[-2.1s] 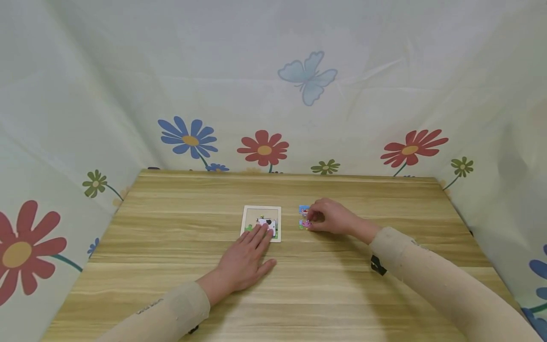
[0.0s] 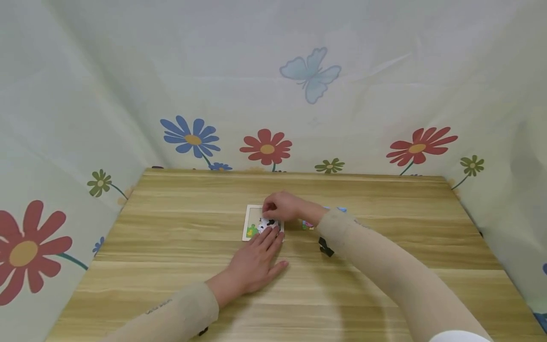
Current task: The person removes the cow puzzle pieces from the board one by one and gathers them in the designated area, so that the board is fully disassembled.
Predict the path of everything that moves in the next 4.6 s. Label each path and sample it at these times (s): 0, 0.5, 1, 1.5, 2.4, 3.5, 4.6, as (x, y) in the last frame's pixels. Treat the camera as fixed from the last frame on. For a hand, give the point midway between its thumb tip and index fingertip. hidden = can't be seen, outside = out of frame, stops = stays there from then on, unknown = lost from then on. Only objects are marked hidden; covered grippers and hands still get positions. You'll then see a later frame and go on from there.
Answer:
white cow body puzzle piece: (264, 222) (264, 223) (266, 218) (294, 216) (324, 228) stops
right hand: (260, 214) (259, 213) (262, 209) (289, 207) (319, 218) (319, 227) (310, 220)

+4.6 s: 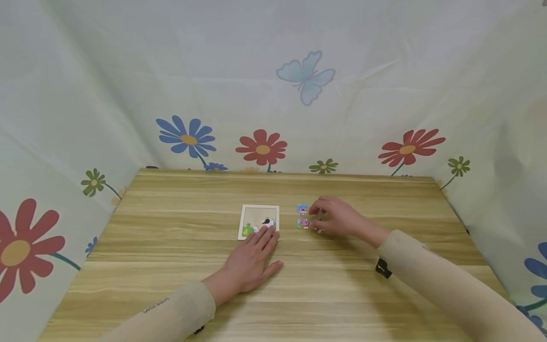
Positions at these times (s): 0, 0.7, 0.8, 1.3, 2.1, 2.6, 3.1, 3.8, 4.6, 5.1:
black-spotted cow back puzzle piece: (268, 221) (268, 221) (268, 221) (269, 223) (268, 223) (271, 219) (301, 215) (333, 223) stops
right hand: (304, 219) (266, 216) (266, 216) (266, 218) (264, 217) (267, 215) (296, 210) (328, 218) (329, 219) (330, 224)

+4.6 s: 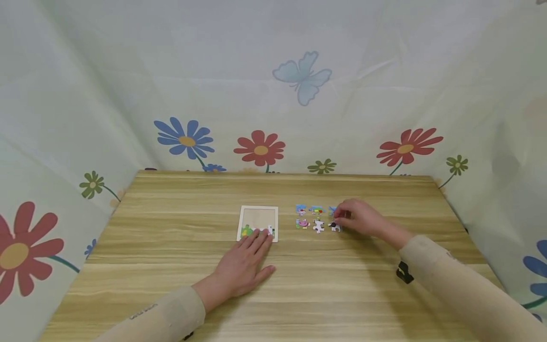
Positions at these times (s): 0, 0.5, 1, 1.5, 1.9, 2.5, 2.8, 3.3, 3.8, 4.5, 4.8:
green and yellow corner puzzle piece: (246, 231) (246, 231) (246, 231) (246, 231) (246, 231) (246, 231) (246, 231) (246, 231) (246, 231) (266, 219) (287, 220)
right hand: (328, 219) (329, 225) (328, 225) (319, 221) (291, 216) (257, 218) (246, 221) (243, 225) (242, 224) (261, 210) (282, 212)

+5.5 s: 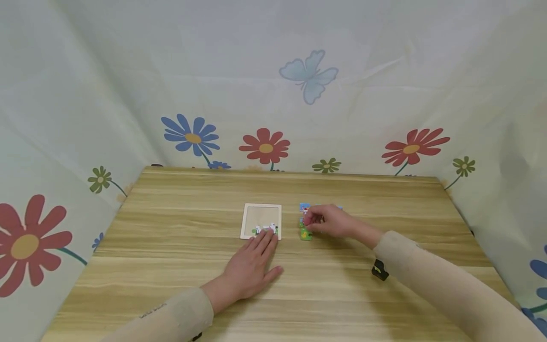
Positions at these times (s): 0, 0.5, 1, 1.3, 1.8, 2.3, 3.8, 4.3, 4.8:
right hand: (301, 226) (299, 230) (299, 236) (299, 237) (299, 236) (300, 233) (255, 222) (254, 225) (253, 225)

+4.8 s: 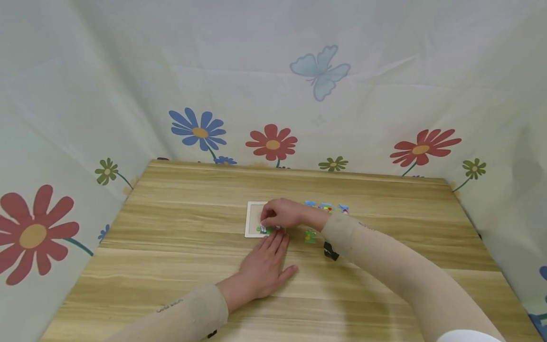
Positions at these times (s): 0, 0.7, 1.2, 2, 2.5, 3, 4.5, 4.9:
cow front legs puzzle piece: (265, 230) (265, 229) (267, 224) (305, 220) (325, 233) (328, 238) stops
right hand: (258, 222) (259, 223) (260, 219) (296, 214) (317, 227) (320, 230) (323, 237) (323, 236)

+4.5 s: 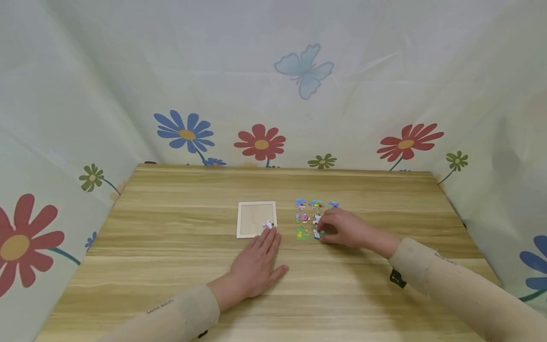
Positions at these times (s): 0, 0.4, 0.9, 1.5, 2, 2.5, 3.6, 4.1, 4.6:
cow hind legs puzzle piece: (268, 225) (268, 225) (268, 225) (268, 225) (268, 225) (267, 227) (267, 226) (269, 224) (292, 213)
left hand: (277, 248) (277, 248) (277, 246) (255, 241) (248, 243) unknown
right hand: (313, 234) (314, 234) (312, 221) (280, 220) (263, 223) (262, 227) (261, 223) (262, 221) (286, 211)

